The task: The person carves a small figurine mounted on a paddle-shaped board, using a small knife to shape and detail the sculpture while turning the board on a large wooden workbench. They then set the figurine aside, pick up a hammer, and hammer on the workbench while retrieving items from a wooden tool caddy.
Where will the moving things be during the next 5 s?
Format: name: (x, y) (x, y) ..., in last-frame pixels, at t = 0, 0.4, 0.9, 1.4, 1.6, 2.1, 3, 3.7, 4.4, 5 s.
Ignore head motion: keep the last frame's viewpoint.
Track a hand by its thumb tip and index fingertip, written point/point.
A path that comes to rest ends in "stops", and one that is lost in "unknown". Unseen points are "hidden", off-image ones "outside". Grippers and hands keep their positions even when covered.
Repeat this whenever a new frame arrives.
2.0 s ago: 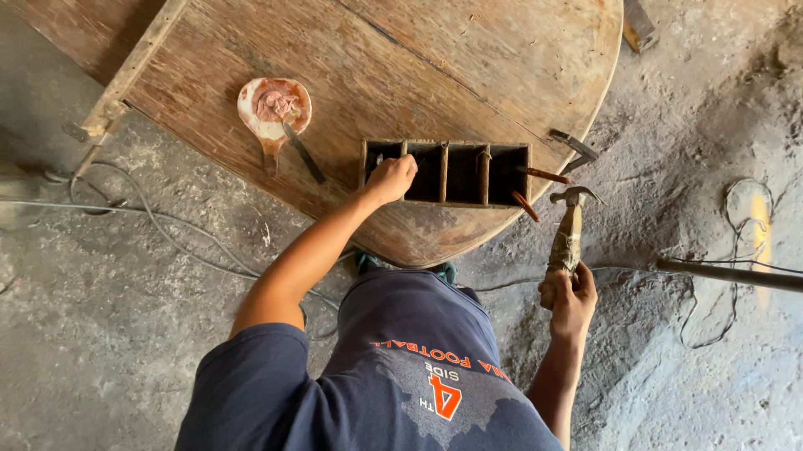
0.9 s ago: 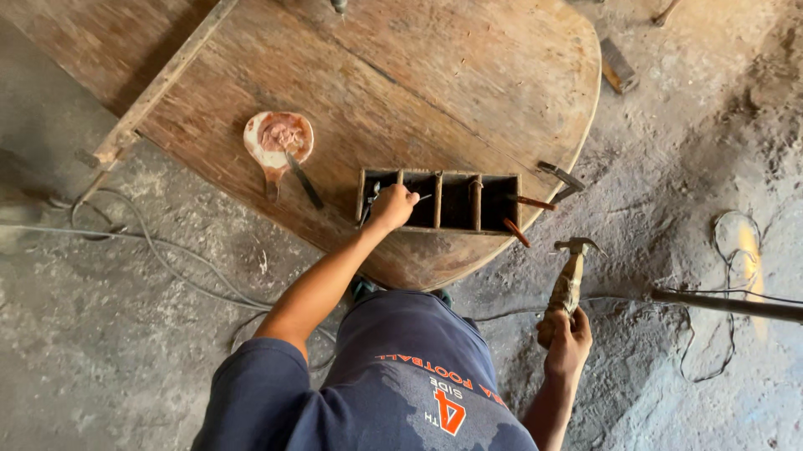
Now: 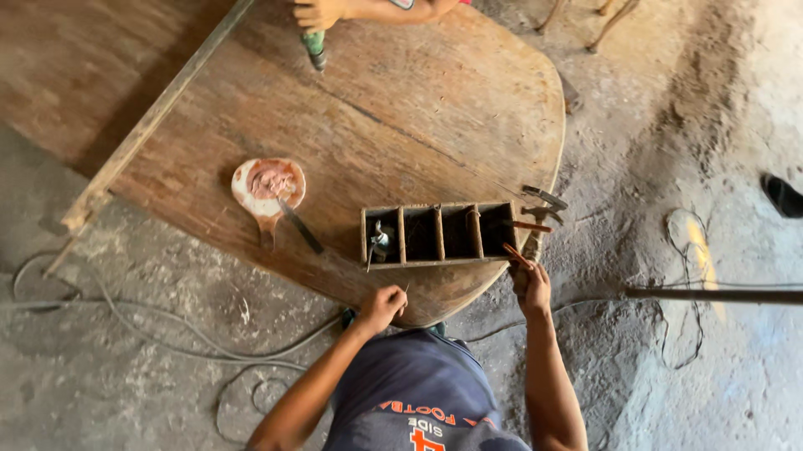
claw hammer with wrapped wooden handle: (533, 244) (508, 289) (556, 304) (658, 323) (664, 293) (661, 209) (575, 119) (453, 125) (461, 104) (450, 130)
small metal nails: (405, 292) (393, 310) hidden hidden hidden hidden hidden hidden hidden hidden
left hand: (406, 294)/(404, 305) (392, 316)/(398, 304) (498, 326)/(498, 323) (551, 277)/(556, 281) (546, 222)/(547, 227) (407, 121)/(404, 128) (417, 134)/(409, 136) (418, 133)/(410, 137) (446, 167)/(437, 159) (448, 168)/(436, 162)
right hand: (532, 256)/(523, 253) (502, 304)/(499, 303) (555, 326)/(549, 314) (656, 347)/(644, 338) (665, 324)/(654, 313) (671, 235)/(660, 230) (604, 141)/(582, 128) (479, 137)/(476, 128) (491, 128)/(491, 121) (473, 138)/(475, 131)

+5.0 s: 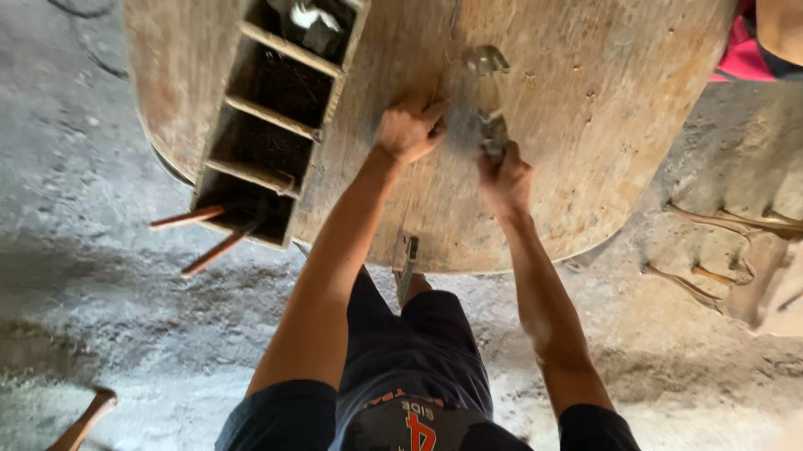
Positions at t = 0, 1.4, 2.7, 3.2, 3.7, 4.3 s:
claw hammer with wrapped wooden handle: (489, 106) (481, 109) (558, 266) (570, 248) (556, 135) (580, 140)
left hand: (439, 126)/(444, 104) (438, 120)/(441, 96) (519, 67)/(520, 66) (522, 67)/(524, 65) (538, 82)/(531, 73) (496, 121)/(487, 103)
right hand: (482, 146)/(496, 148) (477, 154)/(497, 150) (540, 302)/(534, 302) (552, 288)/(546, 285) (533, 174)/(547, 173) (542, 183)/(556, 185)

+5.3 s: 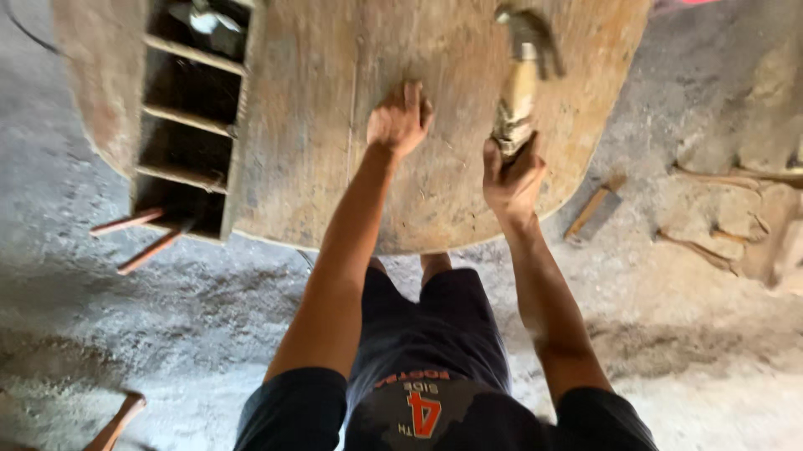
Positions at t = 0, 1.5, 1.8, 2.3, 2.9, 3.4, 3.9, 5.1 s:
claw hammer with wrapped wooden handle: (517, 90) (562, 187) (577, 151) (565, 113) (580, 107) (538, 111) (606, 106) (530, 118)
left hand: (426, 103)/(413, 87) (516, 55)/(517, 54) (521, 64)/(520, 61) (489, 87)/(484, 50) (461, 128)/(448, 75) (461, 115)/(444, 62) (462, 124)/(450, 74) (291, 161)/(306, 163)
right hand: (485, 138)/(503, 134) (544, 225)/(549, 233) (558, 197)/(569, 202) (550, 162)/(558, 154) (549, 152)/(565, 144) (535, 149)/(550, 144) (557, 155)/(571, 149) (513, 145)/(536, 145)

